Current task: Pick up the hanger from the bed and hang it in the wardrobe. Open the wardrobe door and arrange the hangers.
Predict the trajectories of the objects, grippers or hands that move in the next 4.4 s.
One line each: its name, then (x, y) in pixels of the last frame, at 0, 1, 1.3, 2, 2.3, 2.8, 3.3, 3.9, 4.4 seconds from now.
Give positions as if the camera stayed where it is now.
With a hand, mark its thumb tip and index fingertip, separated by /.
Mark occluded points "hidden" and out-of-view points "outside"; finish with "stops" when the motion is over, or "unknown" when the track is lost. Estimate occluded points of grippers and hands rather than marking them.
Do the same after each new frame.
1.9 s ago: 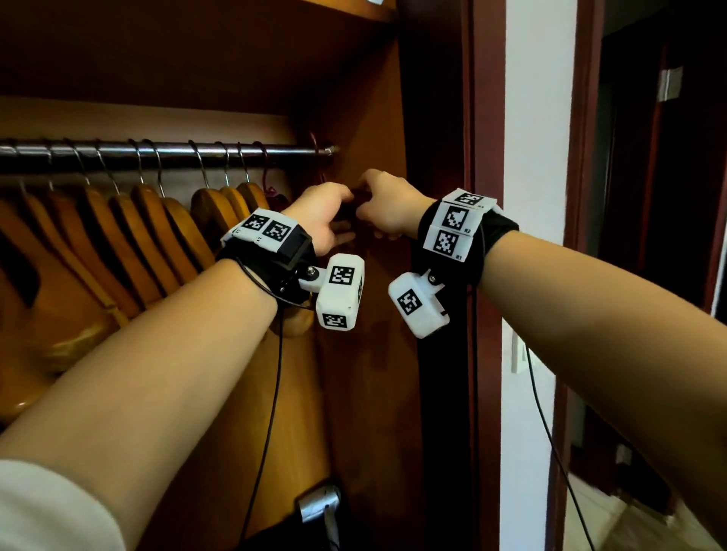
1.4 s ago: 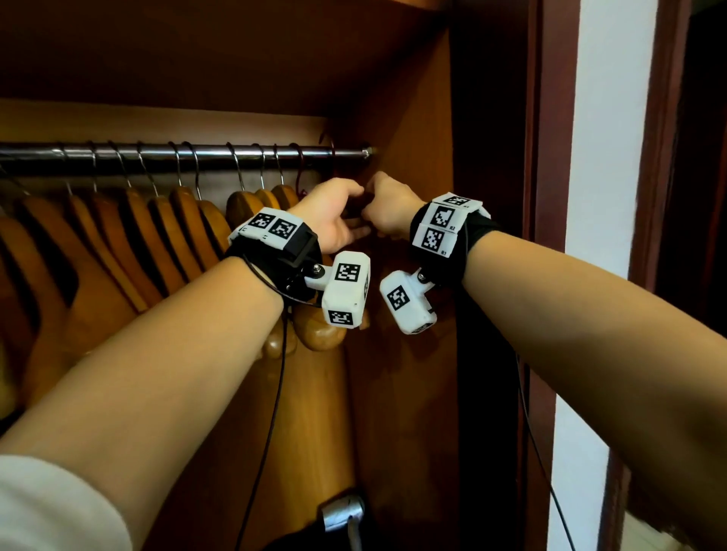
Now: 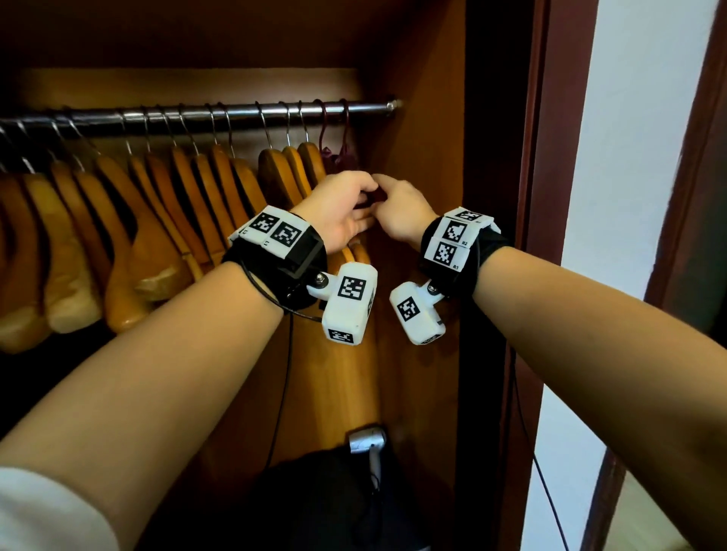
dark red padded hanger: (354, 168) (375, 178) (375, 178) hidden hidden hidden hidden hidden hidden
dark red sliding door panel: hidden hidden hidden hidden hidden (68, 533) (74, 548) (115, 538) (187, 498)
left hand: (374, 193)/(378, 185) (196, 330)/(214, 315) outside/(17, 431) outside outside outside outside outside outside
right hand: (374, 209)/(365, 183) (263, 304)/(276, 277) (73, 418)/(98, 371) outside/(32, 476) (27, 544)/(53, 469) (51, 515)/(53, 478) (60, 508)/(81, 467) (103, 501)/(154, 447) (191, 463)/(227, 421)

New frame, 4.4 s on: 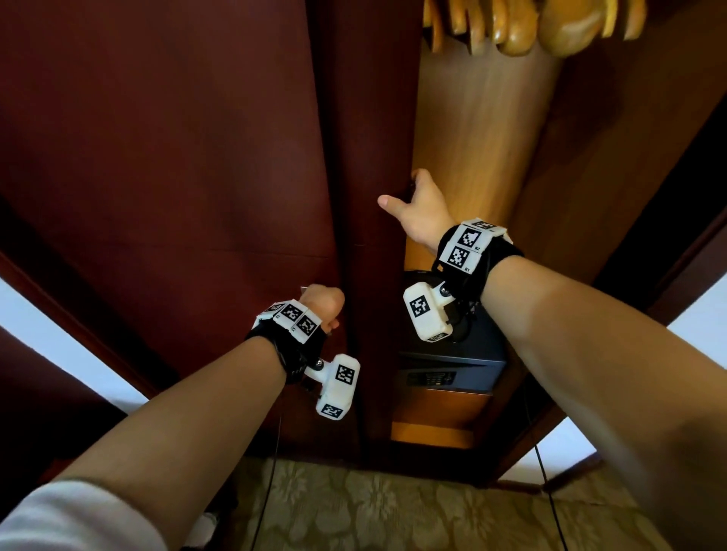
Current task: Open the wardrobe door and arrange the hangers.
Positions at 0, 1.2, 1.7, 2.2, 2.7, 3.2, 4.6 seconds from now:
dark red sliding door with metal handle: (182, 193) (283, 167) (295, 156) (271, 161) (284, 109) (225, 83) (288, 98)
dark red sliding door panel: (370, 222) (499, 213) (536, 205) hidden hidden hidden hidden
left hand: (337, 301)/(333, 302) (423, 314)/(417, 314) (434, 315)/(434, 312) (281, 262)/(285, 258) (129, 209)/(127, 208) (110, 150)/(145, 162) (183, 151)/(239, 169)
right hand: (381, 194)/(405, 178) (533, 202)/(553, 183) (563, 206)/(582, 191) (367, 110)/(357, 97) (86, 98)/(59, 74) (33, 101)/(65, 107) (106, 91)/(136, 86)

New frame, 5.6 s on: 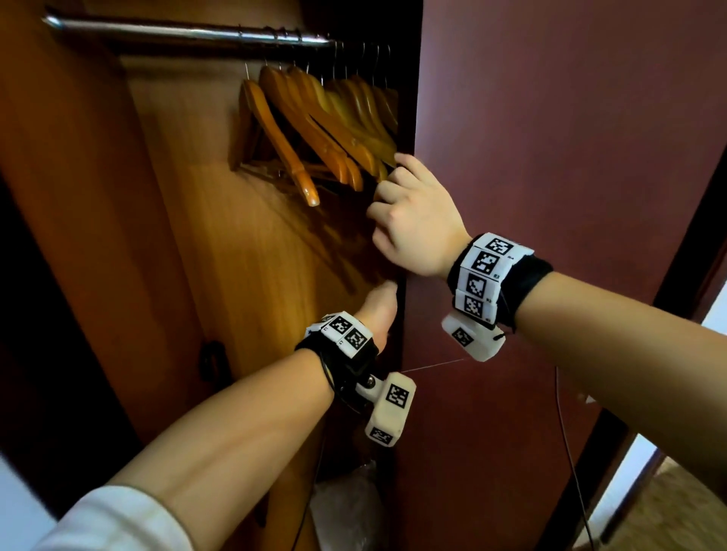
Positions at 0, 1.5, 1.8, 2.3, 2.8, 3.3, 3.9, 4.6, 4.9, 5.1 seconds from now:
dark red sliding door with metal handle: (545, 227) (476, 162) stops
wooden hanger: (273, 136) (242, 125) (225, 123) (254, 111) (265, 107) (237, 110) (210, 177) (258, 273) (241, 308) (230, 306)
left hand: (391, 283)/(406, 291) (229, 208)/(237, 205) (212, 212)/(221, 209) (221, 197)/(227, 193) (238, 192)/(241, 190) (212, 196)/(215, 195) (187, 244)/(196, 236) (212, 309)/(186, 291) (201, 323)/(189, 325) (200, 330)/(188, 334)
right hand: (379, 226)/(383, 222) (274, 171)/(282, 154) (272, 159)/(270, 148) (303, 141)/(293, 125) (305, 136)/(297, 130) (280, 137)/(271, 137) (262, 187)/(248, 180) (352, 242)/(310, 209) (360, 236)/(330, 205) (333, 179)/(334, 99)

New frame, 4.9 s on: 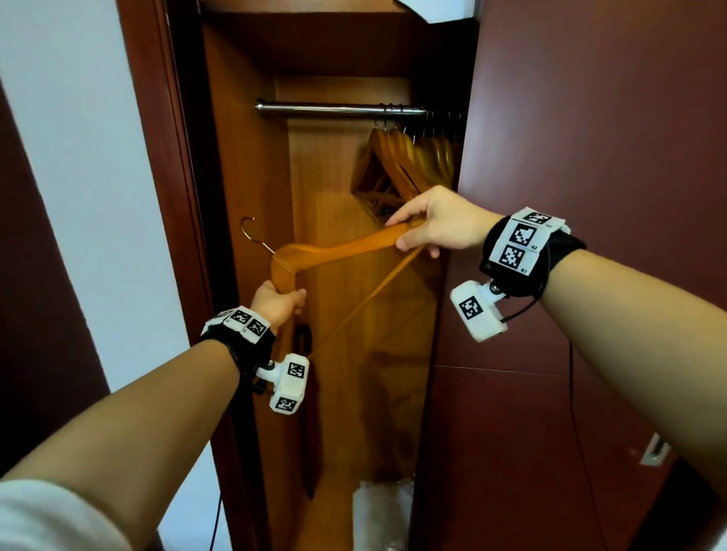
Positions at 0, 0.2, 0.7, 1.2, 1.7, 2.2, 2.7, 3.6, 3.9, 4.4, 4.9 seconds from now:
wooden hanger: (324, 278) (317, 274) (301, 274) (316, 257) (318, 216) (305, 176) (283, 159) (270, 166) (270, 169) (260, 173) (260, 173)
left hand: (301, 289)/(294, 289) (300, 291)/(293, 293) (304, 287)/(300, 292) (322, 244)/(319, 235) (316, 207)/(317, 199) (299, 177)/(297, 166) (281, 164)/(286, 163) (278, 177)/(281, 180) (285, 186)/(288, 187) (333, 186)/(340, 183) (377, 204)/(385, 194)
right hand: (397, 245)/(384, 226) (387, 211)/(396, 165) (366, 271)/(350, 239) (332, 289)/(336, 280) (317, 239)/(332, 246) (296, 182)/(304, 199) (271, 163)/(275, 176) (274, 194)/(270, 203) (287, 200)/(275, 204) (347, 187)/(344, 185) (392, 201)/(398, 181)

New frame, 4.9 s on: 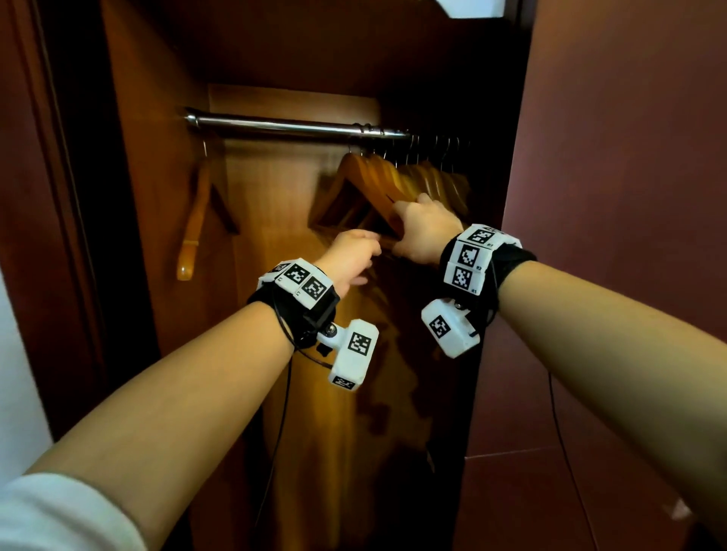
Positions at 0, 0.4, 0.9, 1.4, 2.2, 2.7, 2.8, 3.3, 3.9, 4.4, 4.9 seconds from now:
wooden hanger: (358, 195) (359, 200) (350, 192) (325, 200) (335, 272) (346, 334) (337, 345) (267, 374) (220, 306) (275, 333) (310, 282)
left hand: (378, 250)/(383, 236) (386, 260)/(388, 241) (375, 242)/(382, 221) (353, 240)/(362, 223) (349, 307)/(351, 298) (329, 353)/(291, 334) (314, 362)/(277, 343) (238, 379)/(216, 390) (206, 333)/(183, 347) (274, 306)/(257, 283) (295, 245)/(292, 236)
right hand: (394, 245)/(398, 219) (394, 248)/(401, 220) (370, 215)/(382, 231) (348, 215)/(356, 226) (377, 286)/(387, 292) (433, 330)/(439, 334) (432, 339)/(437, 344) (384, 309)/(381, 295) (333, 280)/(312, 245) (318, 358)/(308, 332) (331, 328)/(342, 326)

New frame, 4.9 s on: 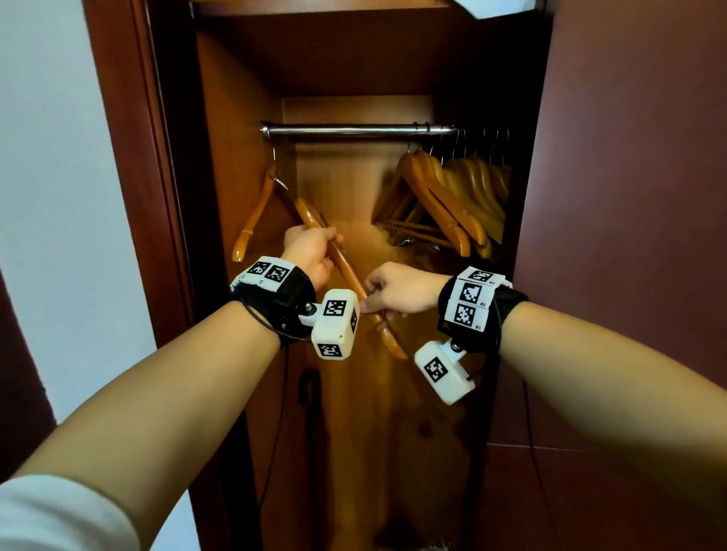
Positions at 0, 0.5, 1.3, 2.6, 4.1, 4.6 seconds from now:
wooden hanger: (345, 267) (332, 204) (293, 189) (271, 203) stops
left hand: (334, 235)/(331, 227) (324, 208)/(329, 189) (292, 205)/(298, 195) (360, 222)/(375, 209) (379, 247)/(393, 235) (382, 243)/(395, 232)
right hand: (358, 307)/(369, 306) (333, 222)/(334, 232) (289, 199)/(290, 211) (388, 224)/(378, 219) (436, 232)/(432, 205) (419, 220)/(428, 206)

